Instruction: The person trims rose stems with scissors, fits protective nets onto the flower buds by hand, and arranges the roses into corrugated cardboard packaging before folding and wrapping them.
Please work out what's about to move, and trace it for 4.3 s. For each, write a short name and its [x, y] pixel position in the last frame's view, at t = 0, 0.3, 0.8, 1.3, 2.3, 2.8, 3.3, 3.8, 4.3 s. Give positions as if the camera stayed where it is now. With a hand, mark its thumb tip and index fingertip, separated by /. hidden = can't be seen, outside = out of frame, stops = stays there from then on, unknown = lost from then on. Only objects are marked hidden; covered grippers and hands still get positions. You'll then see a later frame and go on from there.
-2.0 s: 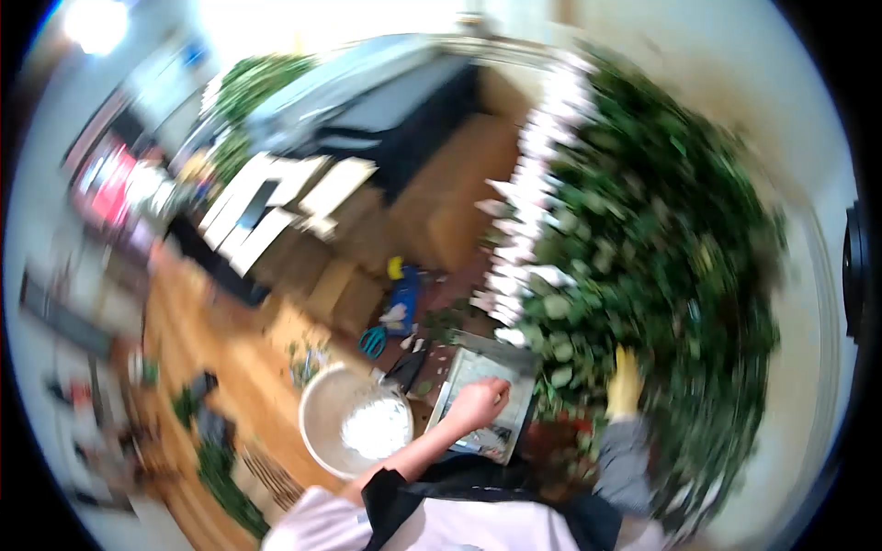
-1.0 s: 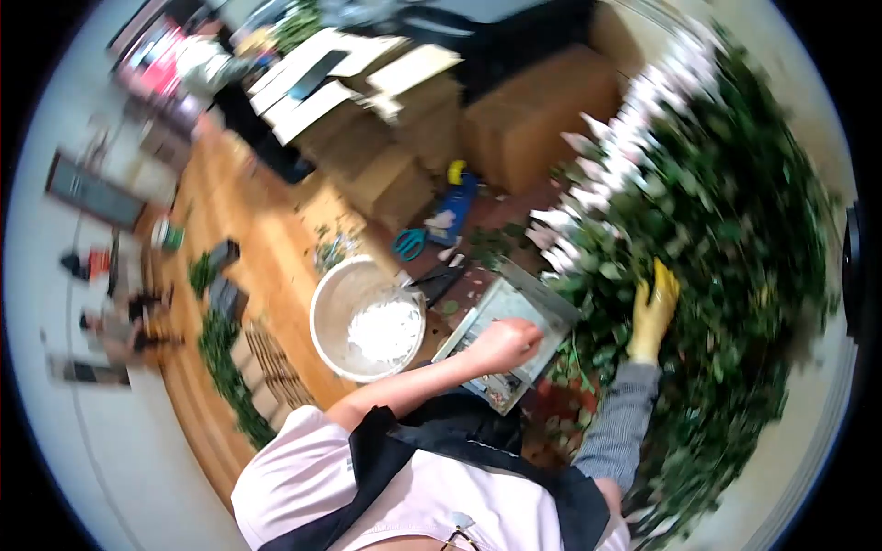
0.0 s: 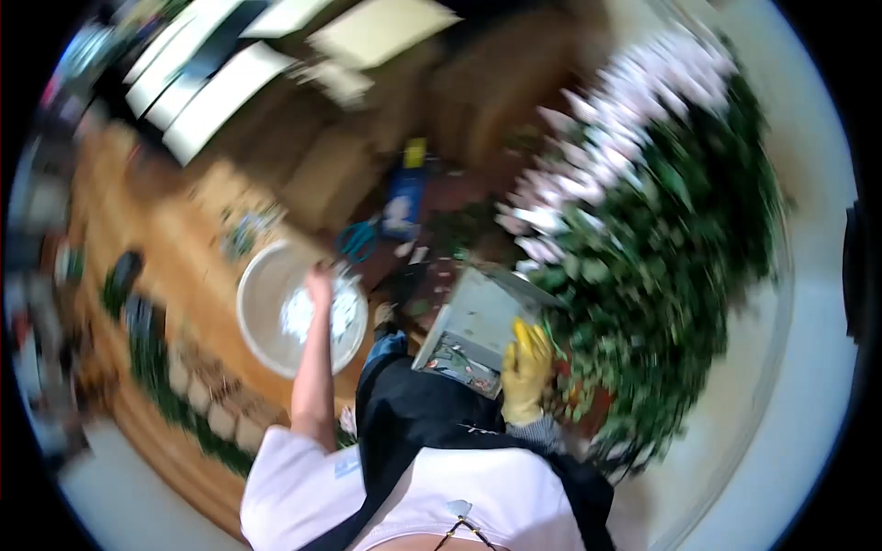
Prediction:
large corrugated cardboard sheet: hidden hidden hidden [251, 243] [338, 368] [403, 453] [577, 332] [503, 312] [494, 347]
left hand: [322, 266]/[320, 263] [328, 228]/[329, 232] [334, 228]/[334, 235] [241, 277]/[239, 283] [267, 336]/[283, 335] [331, 481]/[379, 462] [422, 305]/[422, 292] [488, 324]/[503, 310] [481, 344]/[489, 302]
right hand: [520, 342]/[529, 322] [517, 341]/[525, 321] [517, 345]/[528, 323] [515, 351]/[530, 325] [380, 433]/[357, 436] [474, 383]/[452, 354] [627, 351]/[634, 335] [517, 343]/[520, 328] [506, 285]/[503, 278]

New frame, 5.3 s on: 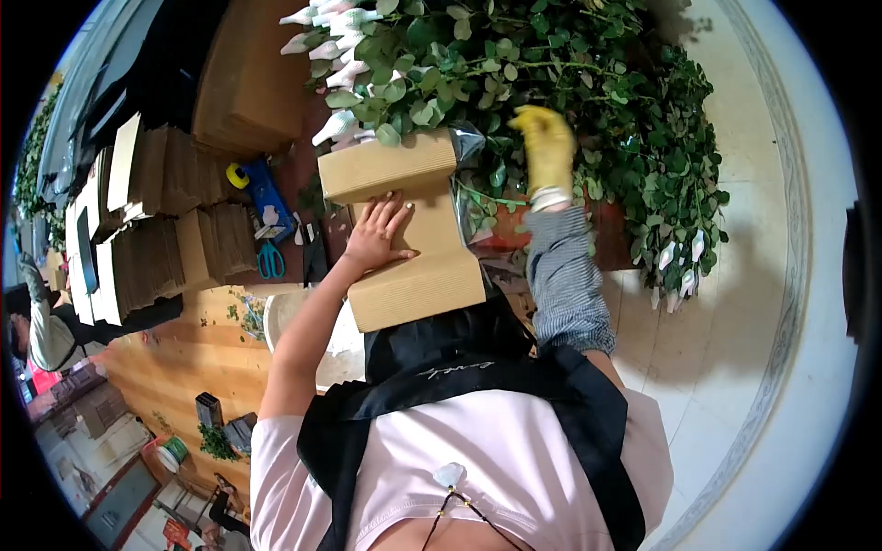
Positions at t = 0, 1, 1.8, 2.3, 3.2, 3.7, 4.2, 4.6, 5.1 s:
large corrugated cardboard sheet: [416, 231] [398, 237] [406, 234] [415, 236] [412, 219] [410, 226] [411, 227] [410, 228] [403, 224]
small cardboard insert: hidden hidden [180, 255] [385, 231] [375, 219] [378, 226] [375, 222] stops
long-stemmed pink rose: hidden hidden hidden hidden hidden hidden hidden [483, 125] [487, 223]
left hand: [414, 255]/[405, 205] [382, 242]/[379, 222] [198, 267]/[154, 265] [381, 225]/[373, 227] [400, 245]/[392, 239] [393, 245]/[390, 236] [393, 246]/[388, 238] [389, 246]/[388, 238] [384, 225]/[387, 235]
right hand: [524, 114]/[521, 108] [436, 242]/[406, 198] [439, 248]/[410, 201] [431, 238]/[414, 204] [416, 276]/[395, 248] [477, 132]/[469, 109] [497, 68]/[493, 53] [483, 119]/[480, 94] [512, 215]/[502, 212]

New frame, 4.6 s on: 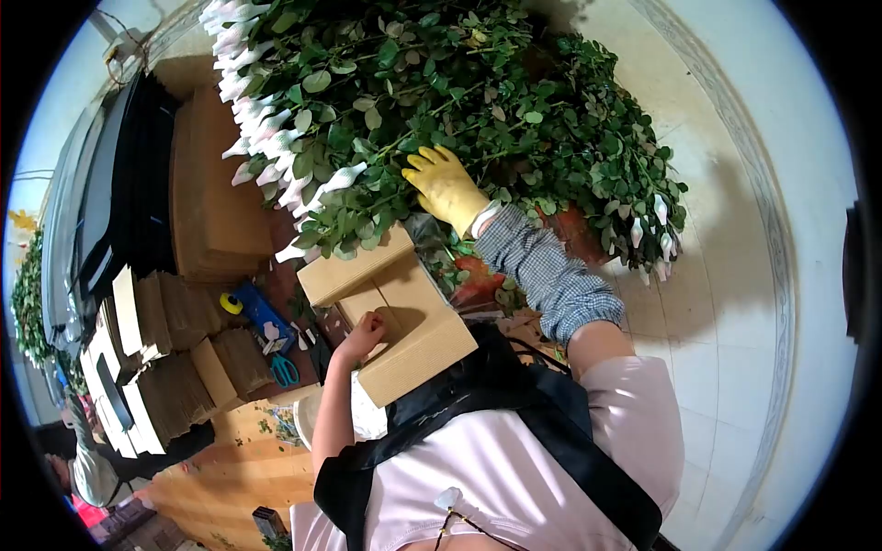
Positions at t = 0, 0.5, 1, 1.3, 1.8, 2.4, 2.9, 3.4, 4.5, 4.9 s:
long-stemmed pink rose: [420, 196] [459, 277] [454, 289] [450, 288] stops
long-stemmed pink rose: [434, 127] [434, 127] [434, 127] [434, 116] [417, 150] [429, 134] [429, 134] [435, 146] hidden hidden
long-stemmed pink rose: hidden hidden hidden hidden hidden hidden hidden hidden [423, 100] [418, 52]
left hand: [383, 327]/[380, 320] [371, 311]/[377, 318] [395, 338]/[387, 326] stops
right hand: [419, 191]/[408, 170] [478, 262]/[468, 262] [454, 162]/[445, 147] [444, 127]/[436, 108] [420, 152]/[410, 145] [437, 197]/[425, 162] [431, 186]/[427, 175] [423, 157]/[424, 146] [430, 105]/[418, 88] [423, 65]/[416, 41]

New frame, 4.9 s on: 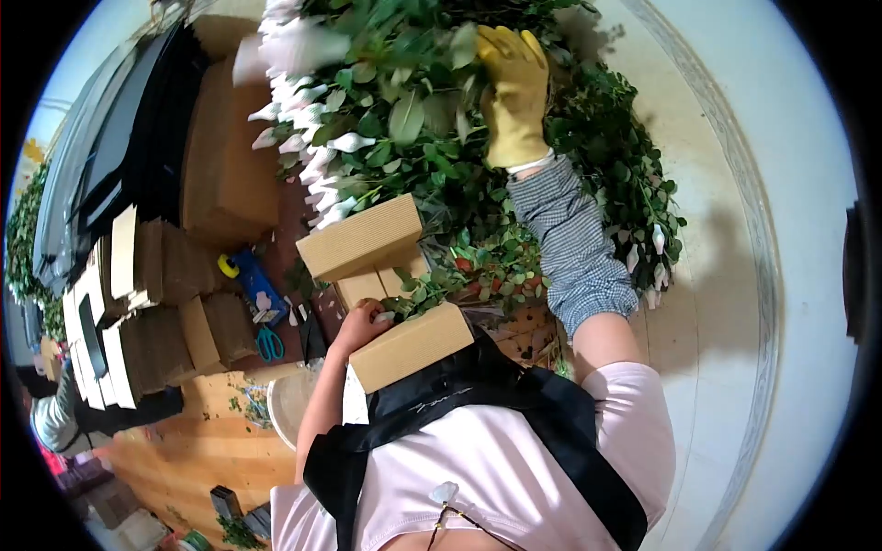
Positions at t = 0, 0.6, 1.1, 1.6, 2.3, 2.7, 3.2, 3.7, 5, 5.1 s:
long-stemmed pink rose: [462, 52] [424, 164] [531, 183] [450, 273] [449, 273] [451, 278] [440, 285] hidden hidden hidden
long-stemmed pink rose: hidden hidden hidden hidden [450, 118] [460, 70] [450, 266] [469, 254] [448, 279] [447, 278]
long-stemmed pink rose: hidden hidden hidden hidden hidden hidden [446, 137] [446, 137] [441, 141] [425, 140]
left hand: [390, 323]/[380, 309] [389, 322]/[381, 309] [389, 321]/[380, 310] [385, 320]/[377, 306] [386, 324]/[379, 295] [380, 317]/[376, 294] [382, 313]/[378, 296] [375, 329]/[376, 304] [373, 320]/[369, 302] [373, 320]/[368, 303]
right hand: [471, 63]/[468, 40] [432, 143]/[419, 137] [564, 177]/[547, 153] [453, 267]/[448, 266] [449, 156]/[439, 139] [499, 106]/[483, 88] [471, 269]/[461, 262] [503, 252]/[491, 244] [441, 154]/[433, 139] [439, 147]/[434, 124]

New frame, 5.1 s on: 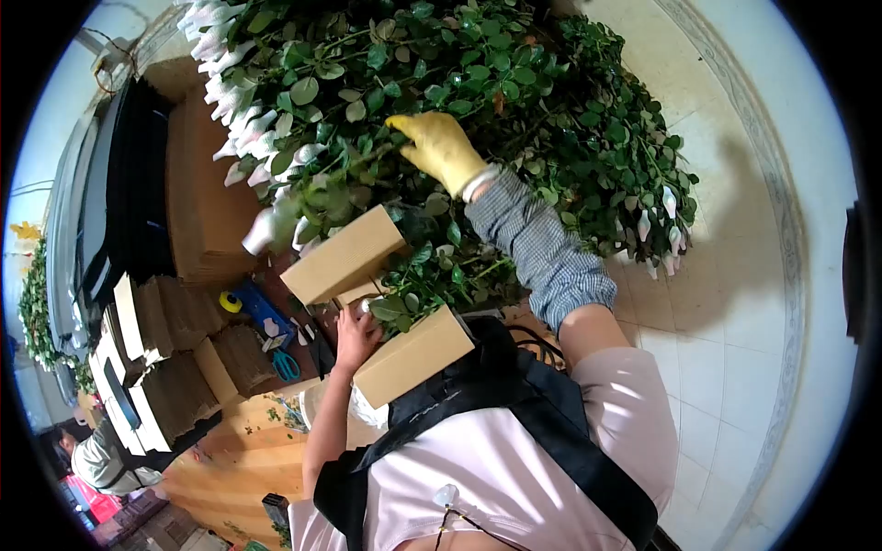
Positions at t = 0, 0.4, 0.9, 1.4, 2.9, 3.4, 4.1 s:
long-stemmed pink rose: [386, 145] [412, 168] [415, 162] stops
long-stemmed pink rose: hidden hidden hidden [398, 68] [434, 249] stops
long-stemmed pink rose: hidden hidden hidden hidden [366, 62] [354, 48] [401, 39]
right hand: [404, 148]/[393, 125] [406, 176]/[400, 156] [408, 179]/[391, 172] [403, 89]/[397, 73] [436, 226]/[421, 208] [375, 56]/[366, 40] [401, 49]/[400, 21]

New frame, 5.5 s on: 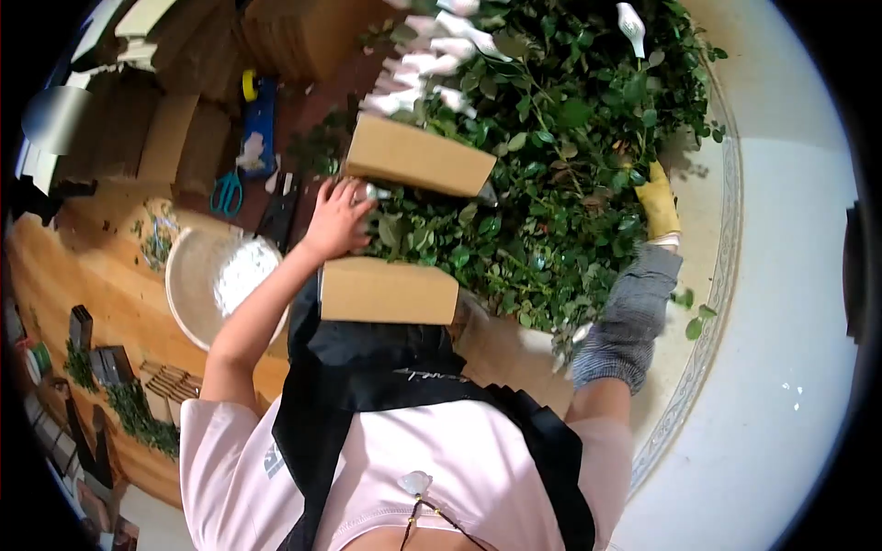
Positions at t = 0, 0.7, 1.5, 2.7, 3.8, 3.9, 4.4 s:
long-stemmed pink rose: [475, 214] [457, 221] stops
long-stemmed pink rose: [650, 158] [463, 225] [463, 211] [440, 190] stops
white foam bud net: hidden hidden [363, 248] [374, 247] [344, 231] [323, 208] hidden
left hand: [364, 238]/[373, 202] [364, 237]/[371, 207] [370, 234]/[374, 205] [379, 241]/[359, 252] [353, 228]/[342, 230] [305, 213]/[305, 215] [372, 210]/[361, 208]
right hand: [632, 168]/[644, 150] [483, 244]/[477, 231] [474, 231]/[478, 228] [391, 255]/[389, 244] [382, 235]/[393, 227] [384, 237]/[394, 232] [394, 225]/[400, 212]

